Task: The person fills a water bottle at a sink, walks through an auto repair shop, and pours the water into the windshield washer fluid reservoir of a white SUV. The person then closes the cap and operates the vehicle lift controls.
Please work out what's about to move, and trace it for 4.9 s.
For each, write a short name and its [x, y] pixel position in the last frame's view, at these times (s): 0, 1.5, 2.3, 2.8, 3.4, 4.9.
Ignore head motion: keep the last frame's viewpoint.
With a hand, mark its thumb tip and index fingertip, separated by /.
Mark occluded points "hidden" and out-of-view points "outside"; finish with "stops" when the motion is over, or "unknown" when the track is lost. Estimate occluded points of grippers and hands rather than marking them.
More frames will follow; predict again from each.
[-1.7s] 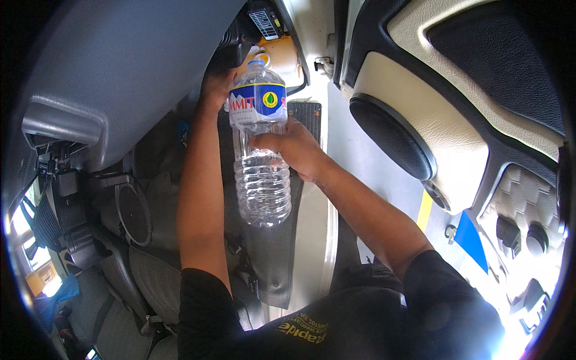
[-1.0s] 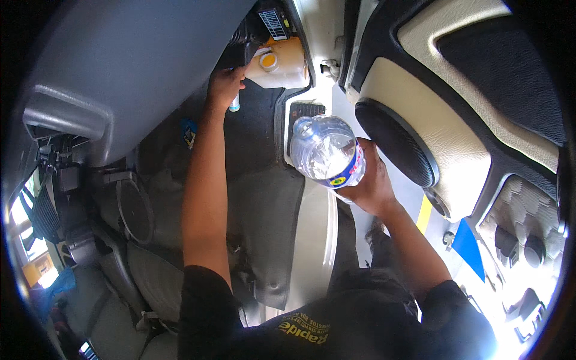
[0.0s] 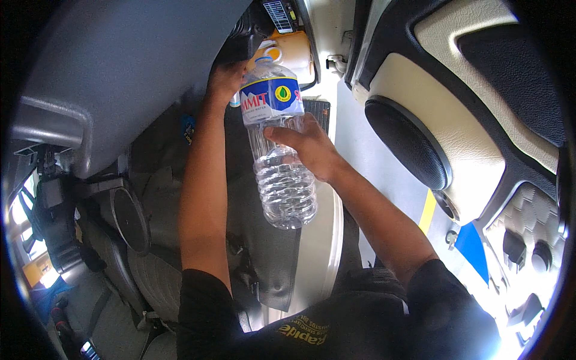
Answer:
clear plastic water bottle: [277, 142] [270, 144] [353, 175] [383, 211] [369, 211] [371, 214]
small tube with red label: [235, 98] [230, 102] [235, 107] [249, 102] [264, 99] hidden
washer reservoir flip cap: [267, 44] [267, 44] [264, 55] [262, 58] [266, 59] [268, 47]
left hand: [246, 55]/[247, 62] [242, 64]/[238, 62] [271, 59]/[253, 50] [268, 50]/[263, 64] [275, 50]/[270, 63] [291, 60]/[254, 54]
right hand: [267, 132]/[273, 126] [261, 133]/[262, 130] [353, 208]/[376, 161] [378, 239]/[404, 197] [367, 241]/[391, 196] [371, 243]/[389, 197]

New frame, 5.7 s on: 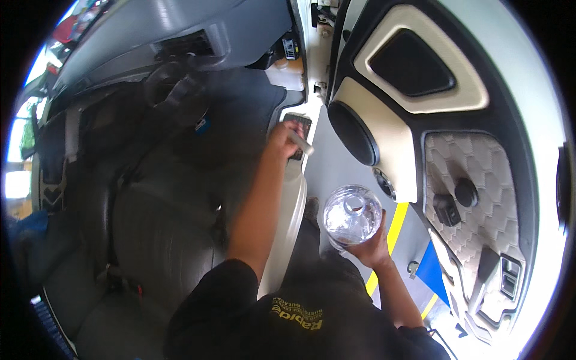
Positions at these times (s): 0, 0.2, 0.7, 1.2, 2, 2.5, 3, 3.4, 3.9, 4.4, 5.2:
clear plastic water bottle: [352, 217] [371, 226] [395, 267] [405, 273] [408, 296] [406, 288] [409, 291] [403, 274] [377, 253] [367, 243] [368, 244]
blue bottle cap: [308, 155] [320, 179] [379, 262] [415, 285] [419, 311] [412, 303] [420, 316] [415, 285] [353, 248] [375, 230] [369, 235]
small tube with red label: [301, 142] [314, 203] [358, 292] hidden hidden hidden hidden hidden hidden hidden hidden
small blue packet: [202, 124] [202, 124] [202, 124] [202, 124] [202, 124] [202, 124] [202, 124] [202, 124] [202, 124] [206, 135] [213, 149]
left hand: [292, 124]/[292, 120] [318, 176]/[324, 168] [384, 258]/[388, 247] [420, 293]/[431, 276] [413, 319]/[425, 309] [405, 314]/[415, 300] [416, 325]/[425, 310] [411, 298]/[408, 282] [348, 265]/[349, 238] [208, 113]/[199, 115] [206, 138]/[198, 141]
right hand: [338, 241]/[364, 209] [358, 251]/[386, 220] [384, 282]/[413, 258] [393, 288]/[422, 266] [395, 310]/[422, 281] [394, 301]/[422, 276] [398, 306]/[423, 277] [392, 292]/[418, 260] [371, 278]/[374, 221] [357, 271]/[373, 228] [359, 267]/[374, 230]

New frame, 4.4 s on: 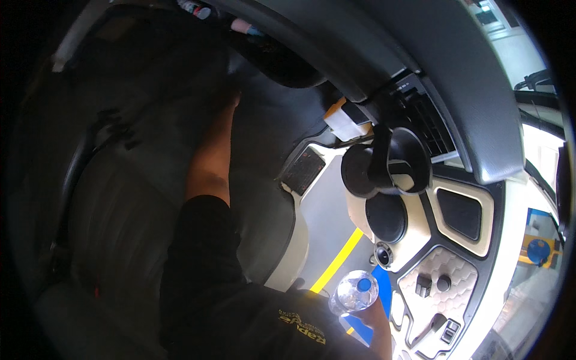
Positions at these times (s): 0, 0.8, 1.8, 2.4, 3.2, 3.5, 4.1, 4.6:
clear plastic water bottle: [354, 293] [350, 293] [342, 309] [336, 355] outside outside outside outside
blue bottle cap: [364, 285] [355, 285] [361, 310] outside outside outside outside outside
small tube with red label: hidden hidden hidden [330, 304] [366, 353] outside [424, 345] [406, 352]
white vehicle door: [445, 261] [445, 261] [445, 261] [445, 261] [445, 261] [445, 261] [445, 261] [404, 341]
small blue packet: [223, 120] [219, 137] [182, 123] hidden hidden hidden hidden hidden
left hand: [238, 99]/[226, 93] [220, 122]/[208, 119] [212, 138]/[208, 130] [332, 309]/[333, 301] [364, 355]/[367, 354] [405, 359]/[409, 353] [433, 345]/[438, 338] [417, 351]/[419, 343]
right hand: [341, 312]/[361, 283] [339, 309]/[357, 283] [330, 321]/[351, 299] outside outside outside outside outside

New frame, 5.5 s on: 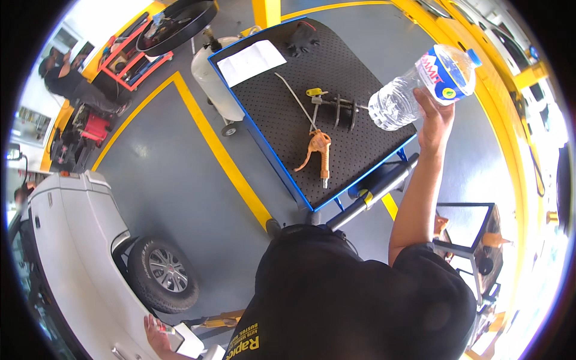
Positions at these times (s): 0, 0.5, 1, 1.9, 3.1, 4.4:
clear plastic water bottle: [423, 87] [381, 115] [335, 114] [335, 114] [335, 114] [447, 265]
blue bottle cap: [473, 58] [423, 98] [389, 82] [389, 82] [389, 82] [464, 265]
small tube with red label: [164, 328] [175, 242] [387, 208] [485, 253] hidden [475, 250]
white vehicle door: [76, 274] [78, 312] stops
left hand: [148, 322]/[144, 316] [176, 235]/[176, 219] [400, 213]/[400, 196] [433, 188]/[426, 183] [378, 260]/[372, 253] [376, 233]/[371, 229]
right hand: [414, 90]/[433, 76] [368, 132]/[399, 121] [403, 227]/[408, 204] [480, 252]/[480, 255] [474, 152]/[478, 110] [458, 272]/[471, 259]

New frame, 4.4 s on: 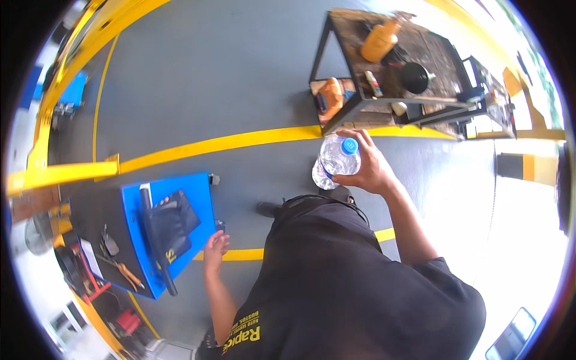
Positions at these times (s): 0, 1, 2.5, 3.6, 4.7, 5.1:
clear plastic water bottle: [336, 161] [354, 113] [356, 89] [342, 90] hidden hidden
blue bottle cap: [349, 146] [365, 104] [368, 80] [347, 87] hidden hidden
left hand: [221, 237]/[222, 232] [320, 276]/[321, 276] [319, 270]/[321, 273] [322, 263]/[325, 264] [240, 286]/[241, 282] [245, 298]/[246, 294]
right hand: [338, 176]/[343, 133] [351, 110]/[365, 98] [357, 88]/[367, 77] [387, 148]/[389, 147] [225, 201]/[228, 204] [223, 224]/[225, 225]

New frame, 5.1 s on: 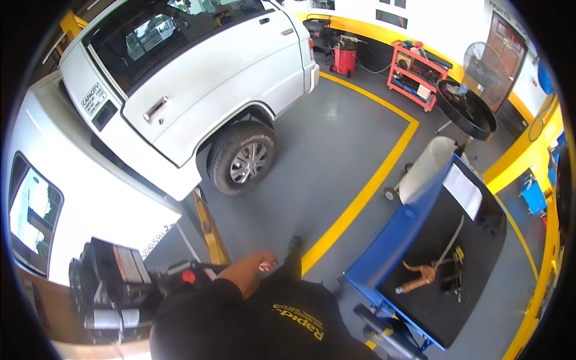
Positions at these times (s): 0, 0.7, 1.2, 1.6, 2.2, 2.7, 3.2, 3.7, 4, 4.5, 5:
left hand: [279, 265]/[281, 265] [243, 223]/[246, 225] [255, 243]/[259, 249] [249, 218]/[253, 225] [273, 167]/[272, 173] [304, 134]/[304, 139] [333, 80]/[332, 84] [322, 85]/[321, 90] [315, 59]/[315, 64] [370, 79]/[372, 81] [386, 90]/[381, 93]
right hand: [349, 324]/[346, 322] [335, 223]/[333, 225] [338, 160]/[337, 163] [345, 224]/[342, 226] [381, 187]/[378, 192] [392, 133]/[391, 137] [402, 118]/[401, 121] [366, 52]/[366, 54] [343, 61]/[344, 63] [318, 54]/[319, 55] [335, 79]/[334, 83]

